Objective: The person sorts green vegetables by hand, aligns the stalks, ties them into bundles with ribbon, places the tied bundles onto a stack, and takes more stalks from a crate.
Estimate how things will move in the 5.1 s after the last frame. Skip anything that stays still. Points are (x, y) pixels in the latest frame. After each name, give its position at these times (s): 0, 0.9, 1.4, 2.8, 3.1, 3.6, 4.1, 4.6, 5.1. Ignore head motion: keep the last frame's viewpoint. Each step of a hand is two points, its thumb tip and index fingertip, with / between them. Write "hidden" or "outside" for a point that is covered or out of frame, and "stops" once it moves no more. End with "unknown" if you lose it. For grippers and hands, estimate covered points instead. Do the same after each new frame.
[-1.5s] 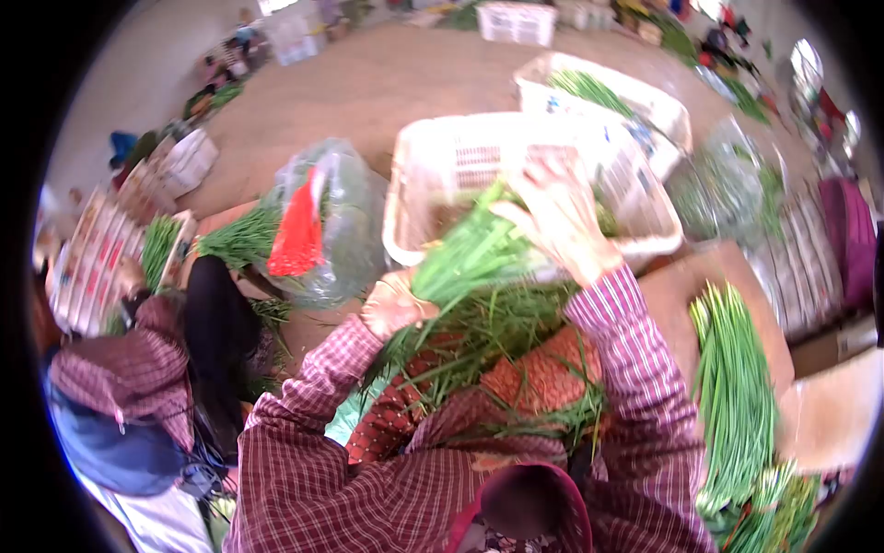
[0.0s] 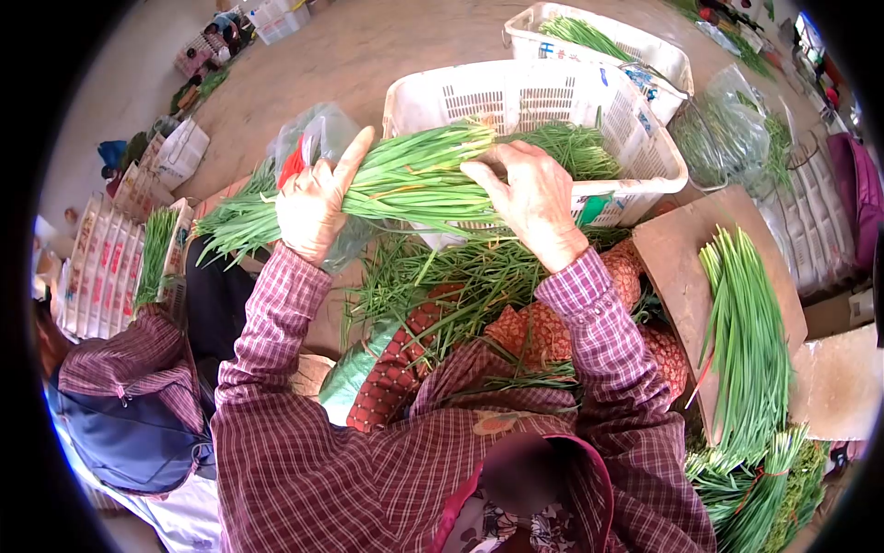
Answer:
bunch of green chives: (387, 180) (375, 187) (349, 178) (343, 173) (330, 144) (390, 151) (424, 196) (421, 200) (414, 211)
left hand: (342, 184)/(368, 133) (341, 177)/(359, 125) (318, 185)/(324, 138) (308, 189)/(313, 143) (327, 187)/(323, 168) (391, 201)/(415, 198) (435, 233)/(457, 211) (432, 240)/(453, 216) (418, 258)/(446, 237)
right hand: (470, 174)/(488, 168) (460, 147)/(456, 148) (538, 211)/(534, 194) (647, 173)/(641, 172) (595, 207)/(602, 203) (526, 212)/(531, 201) (581, 182)/(581, 180) (497, 183)/(491, 176) (481, 170)/(490, 156)

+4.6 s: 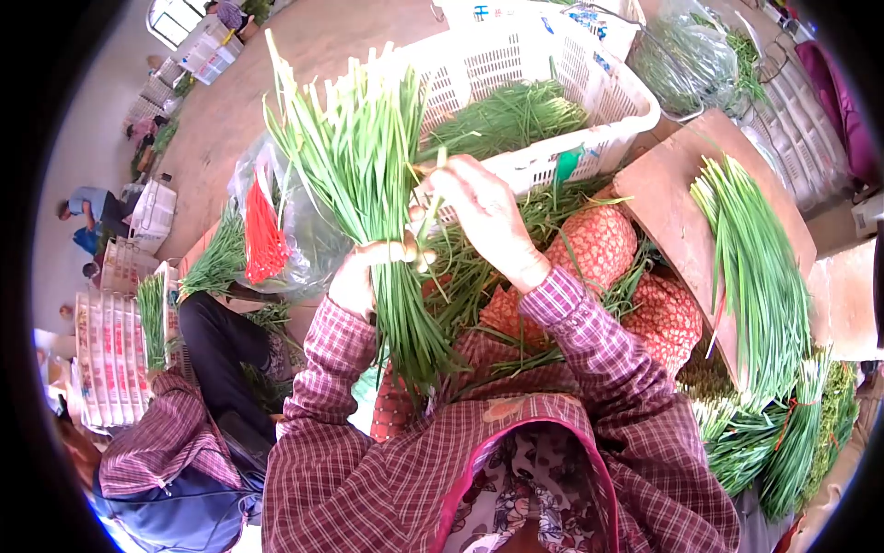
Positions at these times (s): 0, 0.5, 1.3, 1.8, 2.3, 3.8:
bunch of green chives: (373, 210) (369, 224) (393, 253) (407, 260) (405, 262) (326, 238)
left hand: (394, 250)/(412, 216) (384, 273)/(411, 239) (393, 311)/(406, 277) (406, 322)/(413, 289) (401, 321)/(402, 276) (350, 281)/(354, 255)
right hand: (442, 174)/(437, 167) (421, 165)/(428, 146) (505, 141)/(503, 132) (444, 142)/(444, 139) (498, 142)/(501, 127) (666, 23)/(645, 30)

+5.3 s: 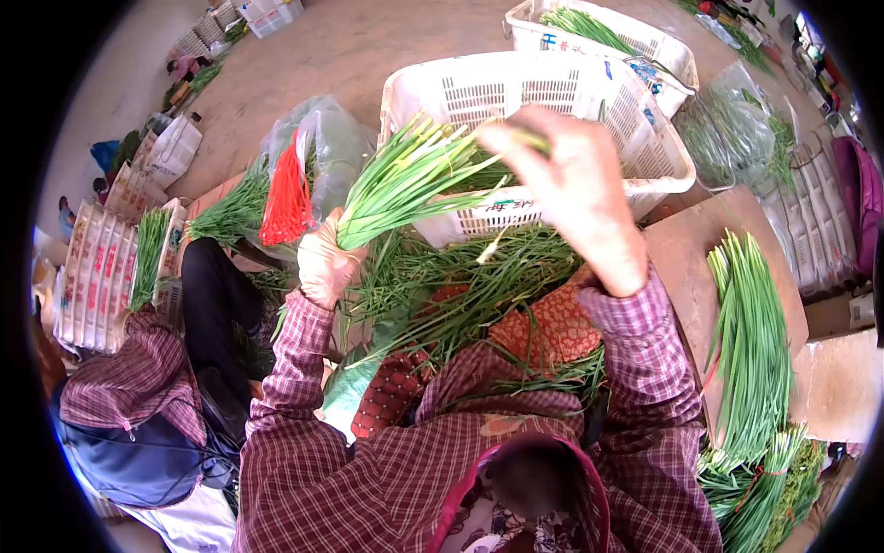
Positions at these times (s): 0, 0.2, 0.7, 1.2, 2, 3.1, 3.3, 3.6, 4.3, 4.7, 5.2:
bunch of green chives: (380, 200) (383, 201) (371, 203) (359, 209) (332, 230) (355, 247) (361, 246) (371, 249) (386, 260) (389, 266) (348, 257)
left hand: (368, 236)/(362, 216) (371, 234)/(366, 209) (355, 231)/(340, 196) (367, 263)/(366, 232) (340, 269)/(357, 256) (355, 292)/(381, 267) (364, 292)/(380, 282) (373, 294)/(385, 281) (379, 310)/(396, 283) (380, 316)/(396, 282) (349, 299)/(373, 277)
right hand: (481, 137)/(504, 143) (466, 172)/(484, 165) (486, 162)/(497, 122) (560, 181)/(565, 190) (521, 165)/(521, 156) (428, 100)/(428, 86) (391, 144)/(421, 126) (430, 142)/(445, 129) (427, 117)/(427, 114) (426, 148)/(433, 138) (544, 92)/(551, 92)

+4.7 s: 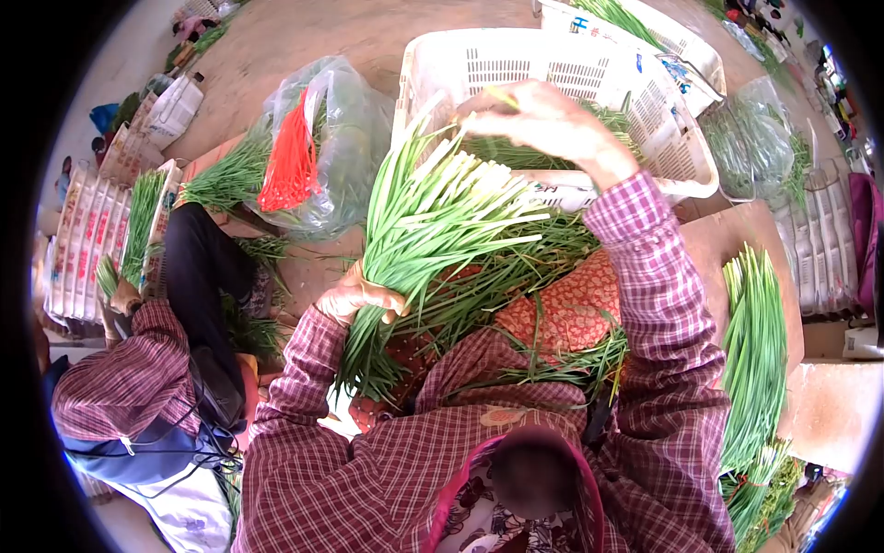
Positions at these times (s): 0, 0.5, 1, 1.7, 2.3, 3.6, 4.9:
bunch of green chives: (407, 249) (361, 236) (357, 235) (336, 251) (359, 258) (346, 255) (369, 257)
left hand: (396, 304)/(413, 266) (361, 283)/(387, 258) (353, 281)/(398, 227) (327, 300)/(363, 255) (342, 314)/(381, 281) (329, 312)/(382, 256) (359, 303)/(366, 306)
right hand: (470, 125)/(473, 113) (606, 84)/(608, 83) (436, 155)/(441, 120) (550, 127)/(548, 123) (445, 144)/(419, 114) (561, 166)/(565, 158) (511, 108)/(523, 105)

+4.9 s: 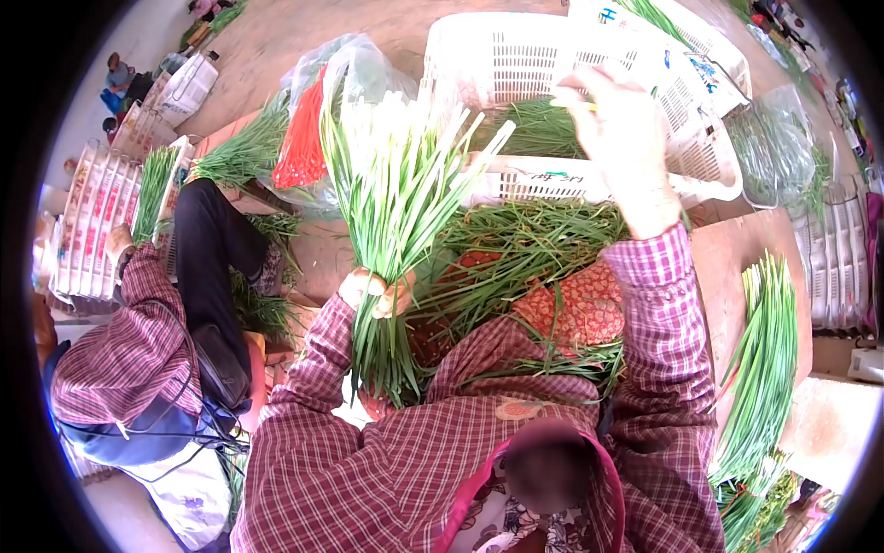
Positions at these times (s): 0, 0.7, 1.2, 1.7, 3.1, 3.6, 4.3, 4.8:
bunch of green chives: (389, 238) (407, 237) (388, 228) (595, 238) (610, 301) (578, 289) (582, 291) (590, 295)
left hand: (377, 286)/(385, 289) (395, 288)/(425, 270) (378, 266)/(402, 265) (602, 290)/(624, 262) (556, 238)/(584, 199) (590, 233)/(591, 202) (571, 220)/(570, 188) (580, 221)/(584, 200)
right hand: (550, 92)/(562, 90) (477, 148)/(474, 136) (621, 127)/(624, 118) (699, 146)/(644, 122) (641, 229)/(608, 205) (578, 210)/(594, 184) (621, 206)/(619, 190) (605, 204)/(605, 192)

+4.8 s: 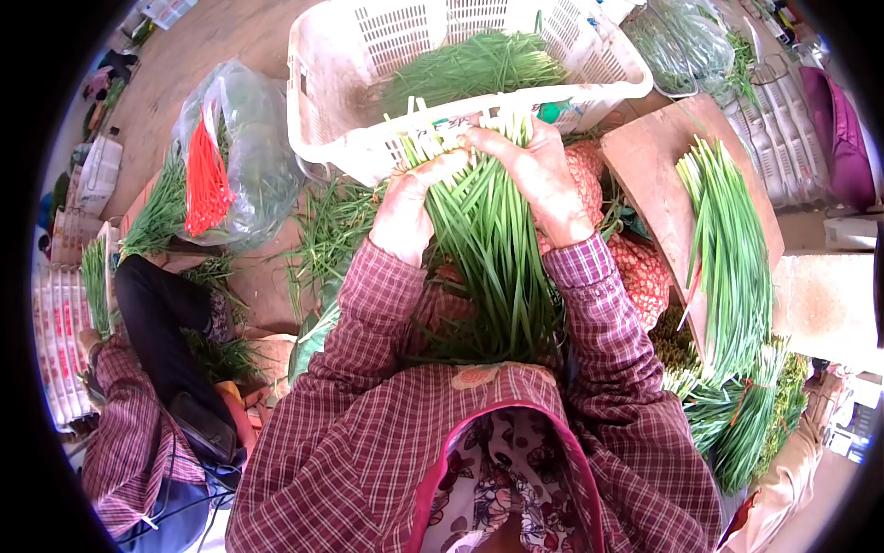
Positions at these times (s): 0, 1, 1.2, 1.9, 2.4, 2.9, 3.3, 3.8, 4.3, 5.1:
bunch of green chives: (490, 235) (393, 259) (404, 257) (408, 261) (410, 266) (415, 266) (433, 274) (437, 271) (400, 284) (389, 285)
smaller bunch of green chives: hidden (625, 200) (502, 218) (515, 222) (533, 206) (549, 188) (499, 196) (503, 172) (677, 76) (546, 113)
left hand: (452, 162)/(455, 139) (331, 149)/(374, 119) (364, 160)/(405, 129) (384, 192)/(416, 141) (400, 196)/(425, 147) (424, 202)/(441, 154) (458, 216)/(463, 188) (469, 216)/(475, 190) (421, 218)/(437, 194) (383, 203)/(398, 179)
right hand: (473, 135)/(472, 122) (628, 84)/(619, 74) (413, 154)/(408, 150) (429, 174)/(420, 148) (453, 147)/(458, 133) (465, 109)/(479, 104) (398, 135)/(402, 126) (412, 87)/(421, 90) unknown

